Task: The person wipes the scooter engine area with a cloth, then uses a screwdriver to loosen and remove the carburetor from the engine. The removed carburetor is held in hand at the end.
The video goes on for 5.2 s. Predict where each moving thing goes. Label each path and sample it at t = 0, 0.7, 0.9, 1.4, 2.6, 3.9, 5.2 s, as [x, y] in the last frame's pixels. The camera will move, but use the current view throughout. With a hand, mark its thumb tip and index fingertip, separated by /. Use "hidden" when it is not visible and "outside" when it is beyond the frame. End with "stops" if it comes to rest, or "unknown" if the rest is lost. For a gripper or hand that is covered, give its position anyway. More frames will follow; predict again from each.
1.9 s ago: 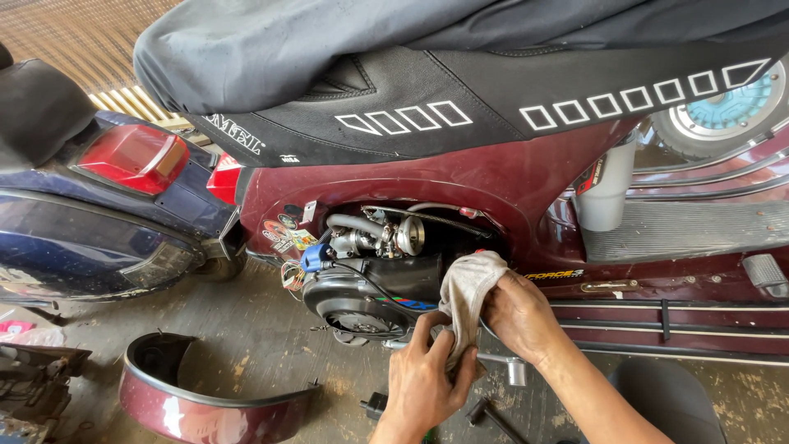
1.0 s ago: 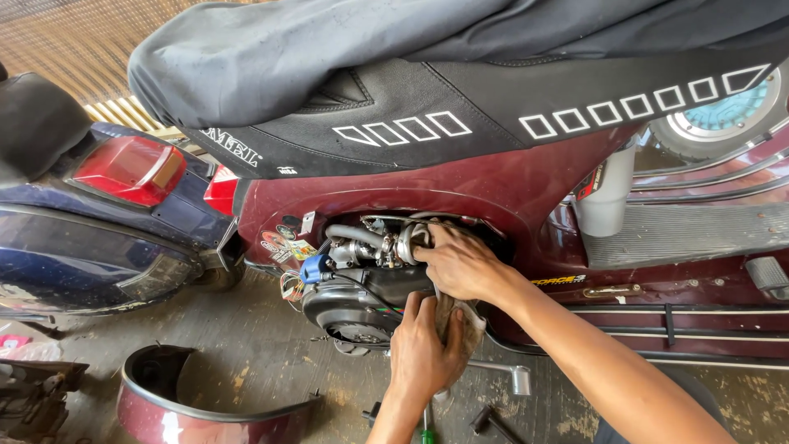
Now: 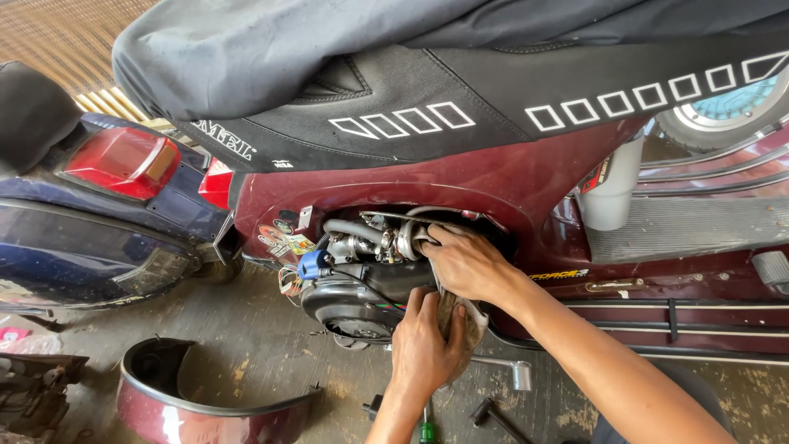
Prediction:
grey cloth rag: [459, 313] [456, 310] [458, 311] [453, 303] [443, 294] [452, 307] [464, 312]
left hand: [458, 311]/[443, 304] [458, 312]/[441, 312] [458, 312]/[441, 312] [459, 316]/[442, 312] [452, 316]/[436, 307] [456, 316]/[440, 304] [470, 337]/[451, 333]
right hand: [440, 255]/[431, 252] [436, 258]/[425, 258] [434, 258]/[435, 266] [441, 266]/[429, 269] [438, 255]/[423, 242] [433, 258]/[431, 252] [484, 301]/[467, 277]

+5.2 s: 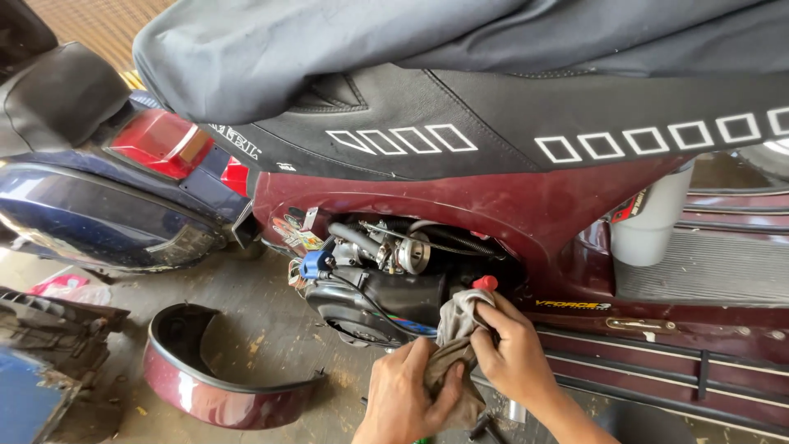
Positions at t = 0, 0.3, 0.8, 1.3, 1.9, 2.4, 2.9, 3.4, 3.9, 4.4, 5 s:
grey cloth rag: [455, 345] [456, 337] [467, 330] [459, 331] [457, 316] [455, 319] [452, 329] [454, 364] [408, 387] outside [386, 426]
left hand: [456, 374]/[435, 367] [456, 363]/[439, 357] [453, 358]/[439, 355] [446, 320]/[432, 323] [447, 319]/[433, 320] [448, 326]/[430, 330] [439, 337]/[423, 345] [433, 349]/[425, 356] [373, 359]/[415, 340] [385, 375]/[381, 400] [350, 242]/[342, 215]
right hand: [480, 335]/[464, 306] [471, 336]/[449, 313] [461, 330]/[456, 295] [427, 269]/[414, 267] [446, 266]/[433, 266] [446, 276]/[443, 266] [458, 294]/[456, 285] [465, 321]/[469, 314] [404, 396]/[398, 340] [400, 388]/[391, 363] [393, 393]/[391, 365]

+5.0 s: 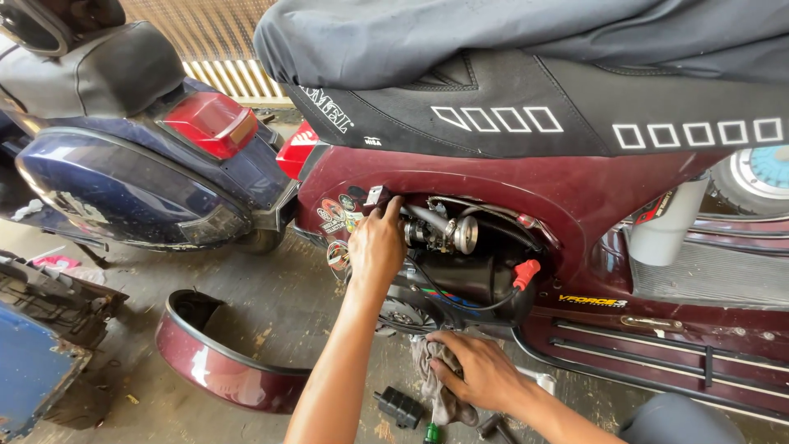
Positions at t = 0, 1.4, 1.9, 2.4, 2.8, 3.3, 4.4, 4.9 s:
grey cloth rag: [439, 382] [442, 380] [469, 402] [467, 419] [468, 419] [465, 392] stops
yellow and black screwdriver: hidden hidden hidden hidden hidden outside outside [289, 407]
left hand: [400, 223]/[396, 198] [389, 218]/[390, 199] [382, 223]/[376, 201] [391, 370]/[389, 364] [388, 384]/[385, 372] [206, 431]/[205, 408] outside [307, 419]/[292, 394]
right hand: [435, 362]/[432, 338] [435, 356]/[433, 333] [454, 382]/[446, 366] [463, 398]/[454, 383] [454, 395]/[452, 385] [256, 393]/[244, 393] outside [288, 413]/[263, 405]

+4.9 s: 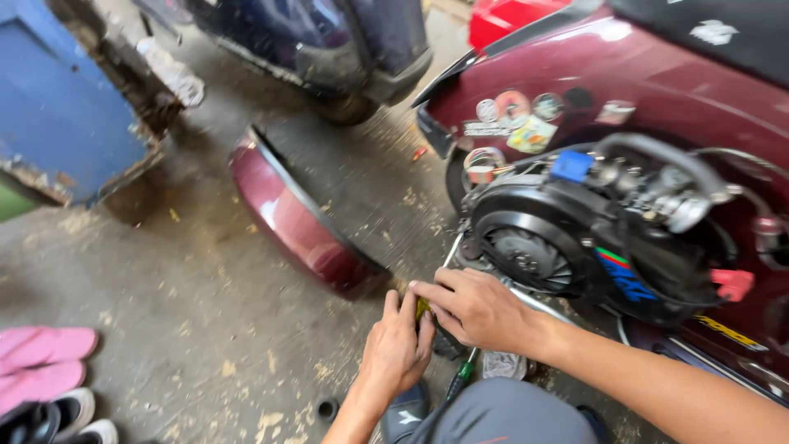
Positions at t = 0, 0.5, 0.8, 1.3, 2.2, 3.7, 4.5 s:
yellow and black screwdriver: [424, 300] [600, 267] [655, 250] [621, 255] [546, 229] [617, 208] [622, 212]
left hand: [429, 319]/[415, 287] [586, 296]/[570, 237] [646, 275]/[628, 226] [642, 292]/[618, 239] [547, 268]/[525, 223] [608, 238]/[616, 205] [604, 241]/[612, 206]
right hand: [435, 306]/[414, 285] [596, 292]/[606, 233] [636, 275]/[651, 219] [599, 264]/[614, 224] [539, 246]/[537, 199] [600, 238]/[609, 195] [598, 247]/[617, 189]

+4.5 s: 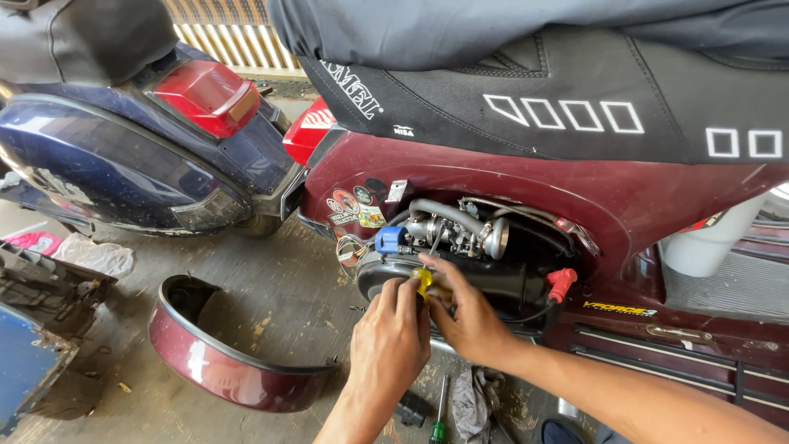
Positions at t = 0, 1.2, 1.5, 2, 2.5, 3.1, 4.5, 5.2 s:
left hand: [421, 310]/[412, 279] [430, 313]/[397, 290] [426, 311]/[401, 293] [420, 321]/[403, 292] [418, 320]/[404, 291] [424, 316]/[404, 291] [415, 305]/[388, 291] [418, 322]/[396, 282]
right hand: [430, 309]/[420, 257] [425, 274]/[415, 284] [428, 272]/[408, 274] [426, 272]/[408, 278] [423, 271]/[414, 281] stops

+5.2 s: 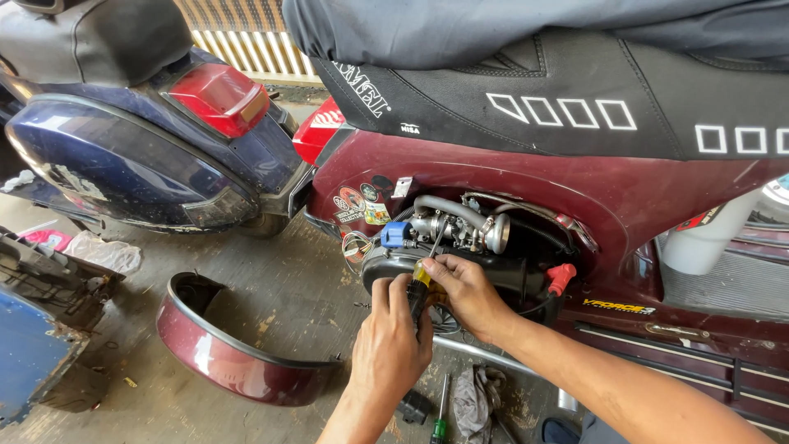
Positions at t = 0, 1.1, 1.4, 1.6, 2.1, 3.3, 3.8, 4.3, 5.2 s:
yellow and black screwdriver: [422, 275] [423, 276] [422, 274] [414, 280] [410, 285] [415, 284] [415, 288] [415, 294] [406, 294]
left hand: [423, 313]/[402, 274] [427, 303]/[403, 281] [419, 297]/[398, 280] [406, 301]/[393, 285] [403, 308]/[388, 291] [409, 302]/[388, 289] [410, 308]/[389, 293] [412, 311]/[391, 297] [402, 313]/[380, 298]
right hand: [428, 265]/[419, 274] [431, 264]/[420, 277] [446, 279]/[442, 279] [492, 264]/[501, 258] [470, 253]/[488, 206] [477, 252]/[486, 209] [479, 252]/[486, 208] [467, 253]/[485, 208] [475, 252]/[500, 219]

